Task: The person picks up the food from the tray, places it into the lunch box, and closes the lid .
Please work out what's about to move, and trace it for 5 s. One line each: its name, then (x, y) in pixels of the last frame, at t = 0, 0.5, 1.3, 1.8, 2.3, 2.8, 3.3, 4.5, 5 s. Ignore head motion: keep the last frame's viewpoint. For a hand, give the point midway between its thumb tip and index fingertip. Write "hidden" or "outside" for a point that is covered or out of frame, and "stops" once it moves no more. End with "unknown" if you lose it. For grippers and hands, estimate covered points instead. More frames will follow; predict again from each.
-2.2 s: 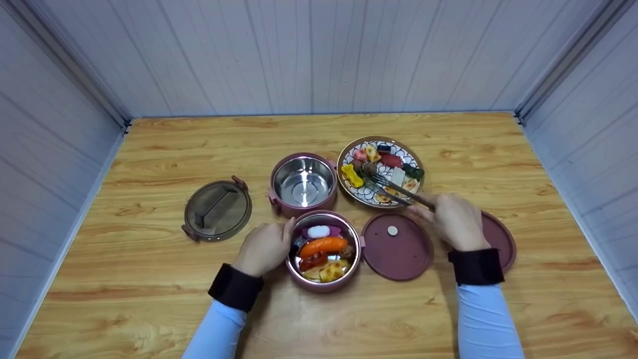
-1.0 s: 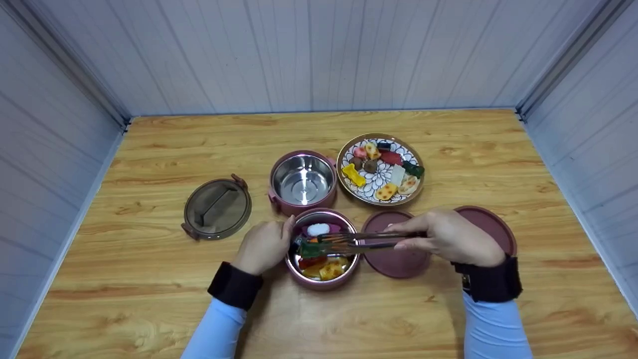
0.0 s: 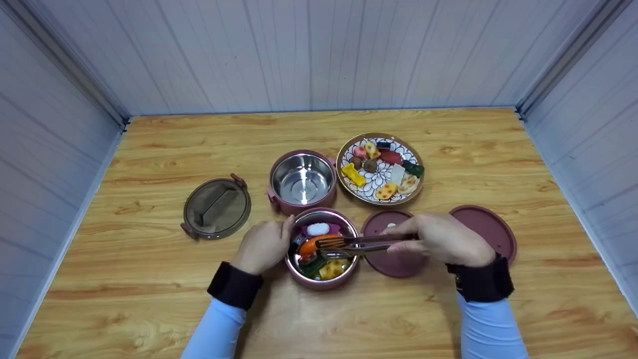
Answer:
metal tongs: (365, 244) (360, 247) (394, 185) (388, 187) (395, 189) (403, 182) (384, 221) (373, 244) (369, 237)
yellow pepper slice: (353, 175) (353, 175) (353, 175) (353, 173) (358, 171) (361, 160) (336, 212) (325, 242) (324, 238)
right hand: (382, 244) (377, 245) (404, 191) (394, 195) (403, 195) (415, 191) (401, 223) (387, 245) (384, 238)

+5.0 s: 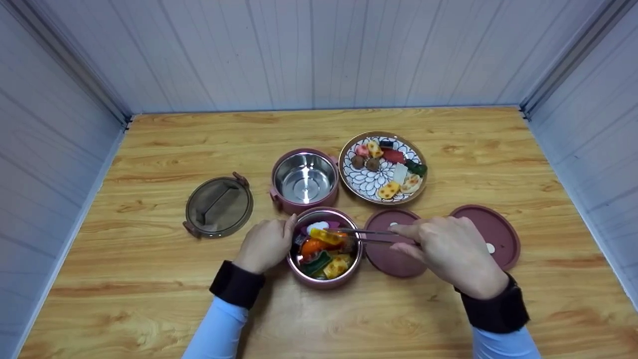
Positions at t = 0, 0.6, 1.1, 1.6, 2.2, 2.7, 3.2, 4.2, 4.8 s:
metal tongs: (372, 236) (370, 245) (370, 244) (370, 231) (369, 233) (375, 231) (423, 191) (396, 162) (398, 164)
yellow pepper slice: (326, 237) (327, 243) (325, 242) (328, 224) stops
left hand: (286, 227) (286, 227) (286, 226) (286, 226) (286, 227) (286, 227) (286, 227) (271, 174) (272, 176)
right hand: (387, 238) (386, 245) (386, 244) (386, 234) (381, 234) (388, 232) (436, 198) (405, 172) (408, 175)

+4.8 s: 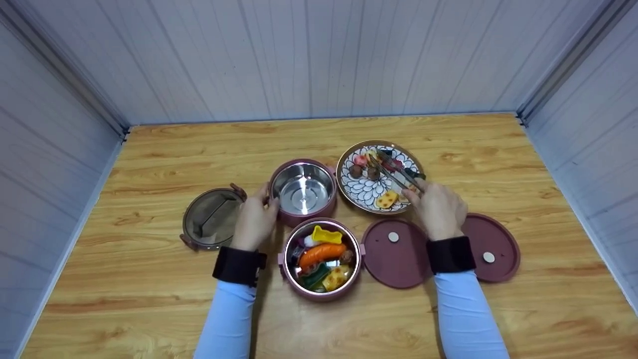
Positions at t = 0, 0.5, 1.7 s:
metal tongs: (396, 174) (396, 174) (330, 180)
spotted yellow tofu cube: (373, 158) (375, 159) (297, 180)
right hand: (406, 184) (407, 184) (337, 180)

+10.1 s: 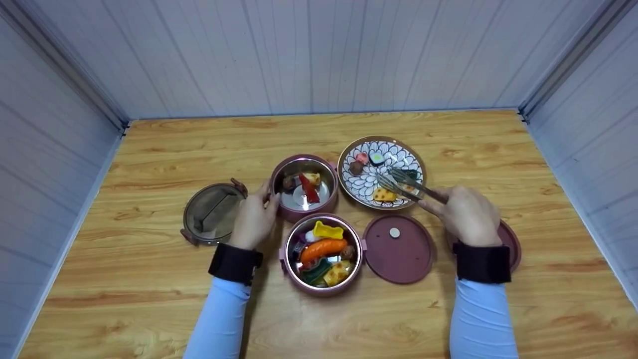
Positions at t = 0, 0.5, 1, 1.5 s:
metal tongs: (413, 188) (408, 184) (381, 173) (336, 185)
white food slice: (397, 181) (386, 177) (359, 157) (311, 176)
right hand: (419, 196) (417, 196) (392, 183) (346, 189)

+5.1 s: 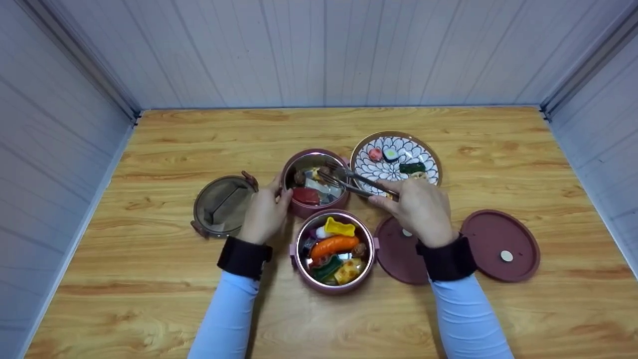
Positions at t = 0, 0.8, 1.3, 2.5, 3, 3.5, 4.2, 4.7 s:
metal tongs: (360, 184) (376, 165) (410, 158) (395, 164) (373, 186) (361, 193) (383, 173) (420, 163)
small pink food piece: (375, 155) (375, 155) (375, 155) (368, 150) (337, 177) (328, 188) (326, 201) (326, 201)
right hand: (369, 189) (387, 174) (417, 167) (405, 174) (383, 190) (375, 198) (394, 181) (428, 172)

